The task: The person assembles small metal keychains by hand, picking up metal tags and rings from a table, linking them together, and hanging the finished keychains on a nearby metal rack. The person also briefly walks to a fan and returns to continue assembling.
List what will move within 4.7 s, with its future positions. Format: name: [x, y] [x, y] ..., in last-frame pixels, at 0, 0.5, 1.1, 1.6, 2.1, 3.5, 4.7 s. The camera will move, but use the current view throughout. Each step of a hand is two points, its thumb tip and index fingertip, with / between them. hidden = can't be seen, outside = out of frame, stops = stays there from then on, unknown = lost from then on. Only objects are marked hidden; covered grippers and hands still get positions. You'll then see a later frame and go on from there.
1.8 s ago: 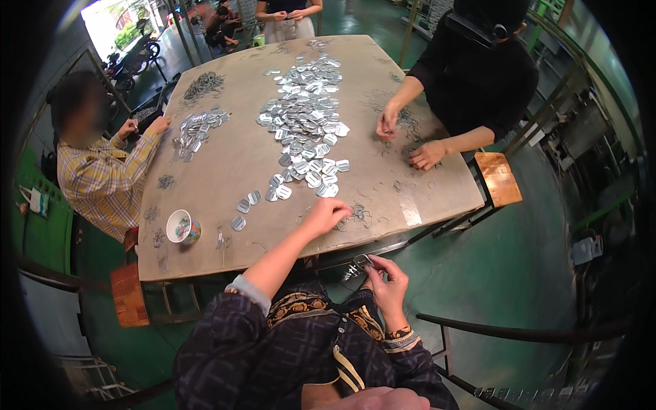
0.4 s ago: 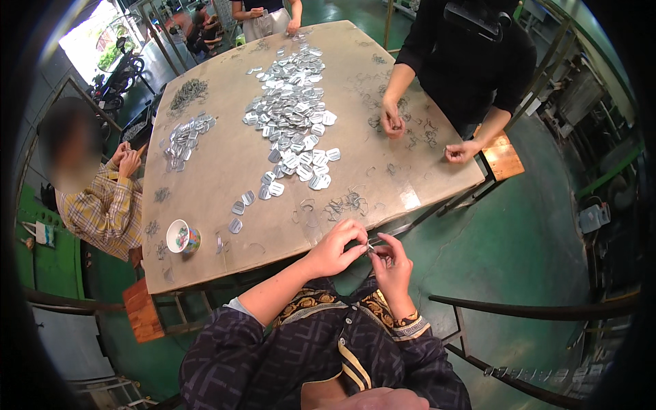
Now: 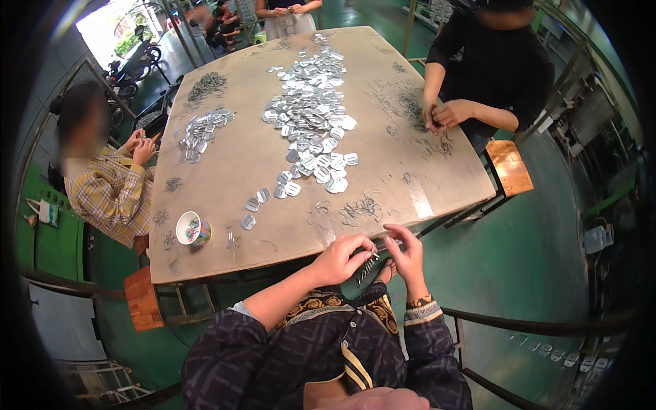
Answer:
chain of linked metal tags: [367, 266] [354, 266] [370, 275] [371, 264] [366, 259] [392, 266] [355, 263]
slotted silver metal tag: hidden [334, 171] [356, 223] [376, 250] [367, 255] hidden hidden
left hand: [369, 255]/[371, 251] [349, 267]/[353, 265] [354, 258]/[355, 257] [367, 266]/[365, 263] [364, 268]/[364, 266] [357, 204]/[356, 201] [345, 258]/[341, 253]
right hand: [382, 240]/[385, 227] [332, 183]/[332, 175] [358, 229]/[359, 219] [380, 259]/[384, 243] [374, 268]/[379, 255] [398, 266]/[402, 254] [365, 260]/[370, 243]

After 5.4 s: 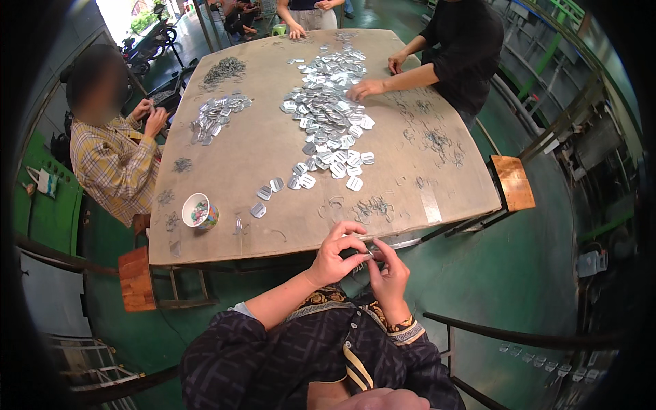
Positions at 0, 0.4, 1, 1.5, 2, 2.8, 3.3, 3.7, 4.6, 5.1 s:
chain of linked metal tags: [367, 258] [367, 265] [362, 255] [367, 259] [370, 261] [386, 250] [389, 245] [388, 245] [438, 300] [524, 392]
slotted silver metal tag: hidden [380, 206] [359, 208] [371, 244] [388, 251] hidden hidden hidden hidden hidden
left hand: [366, 257]/[362, 251] [361, 265]/[358, 260] [356, 254]/[351, 250] [363, 261]/[361, 255] [361, 217]/[367, 213] [371, 232]/[369, 228] [386, 246]/[384, 240] [408, 257]/[408, 253] [477, 309]/[486, 304] [465, 311]/[473, 306]
right hand: [368, 260]/[376, 240] [369, 208]/[375, 198] [359, 208]/[357, 200] [371, 252]/[374, 238] [389, 257]/[394, 246] [392, 248]/[402, 233] [390, 250]/[401, 234] [407, 260]/[423, 246] [478, 309]/[489, 306] unknown

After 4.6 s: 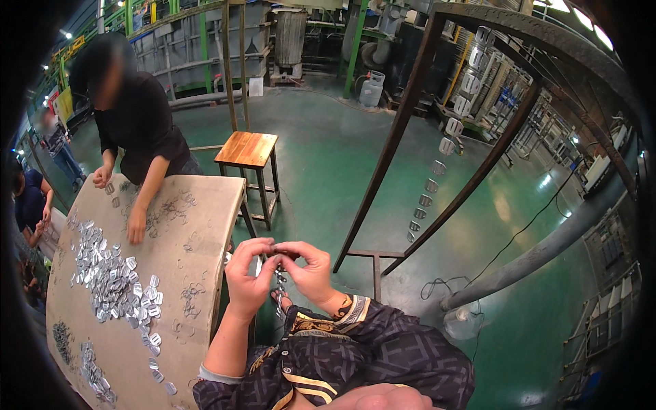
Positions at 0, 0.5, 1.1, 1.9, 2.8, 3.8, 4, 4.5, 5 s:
chain of linked metal tags: [279, 279] [405, 210] [507, 167] [502, 132] [474, 126] [467, 132] stops
chain of linked metal tags: [446, 147] [446, 147] [446, 147] [446, 147] [446, 147] [446, 147] [446, 147] [451, 150] [434, 139]
left hand: [273, 258]/[268, 250] [274, 268]/[270, 260] [266, 278]/[263, 273] [251, 283]/[248, 280] [254, 290]/[252, 288] [262, 309]/[260, 306] [259, 311]/[257, 309] [265, 314]/[262, 312] [268, 308]/[265, 306]
right hand: [280, 254]/[278, 244] [433, 169]/[440, 159] [528, 99]/[532, 96] [524, 74]/[528, 72] [519, 57]/[521, 52] [515, 112]/[516, 106] [472, 188]/[473, 186] [397, 244]/[406, 235] [366, 210]/[372, 208]

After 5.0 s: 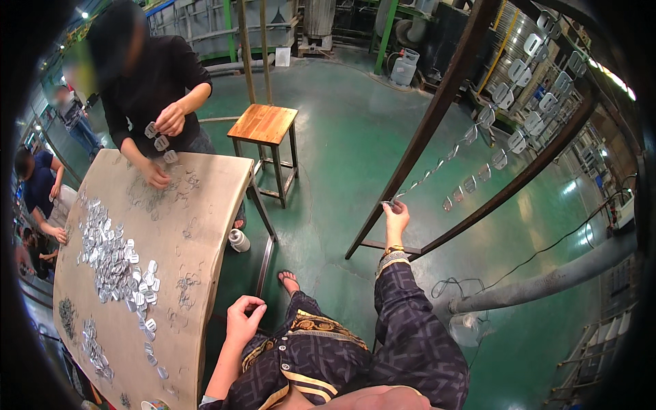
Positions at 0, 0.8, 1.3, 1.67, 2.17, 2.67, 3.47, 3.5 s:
chain of linked metal tags: [517, 141] [517, 141] [517, 141] [495, 151] [486, 146] [477, 179] hidden hidden
chain of linked metal tags: [470, 135] [490, 166] [469, 182] [467, 188] stops
left hand: [264, 308]/[261, 304] [390, 236]/[391, 233] [392, 230]/[391, 228] [401, 234]/[400, 232] [428, 243]/[427, 240] [398, 255]/[398, 248] [190, 274]/[189, 275] [192, 272]/[191, 273]
right hand: [386, 204]/[393, 201] [393, 239]/[395, 237] [408, 233]/[410, 230] [456, 217]/[463, 217] [440, 240]/[439, 241] [450, 232]/[450, 232] [275, 235]/[273, 230] [260, 240]/[258, 236]

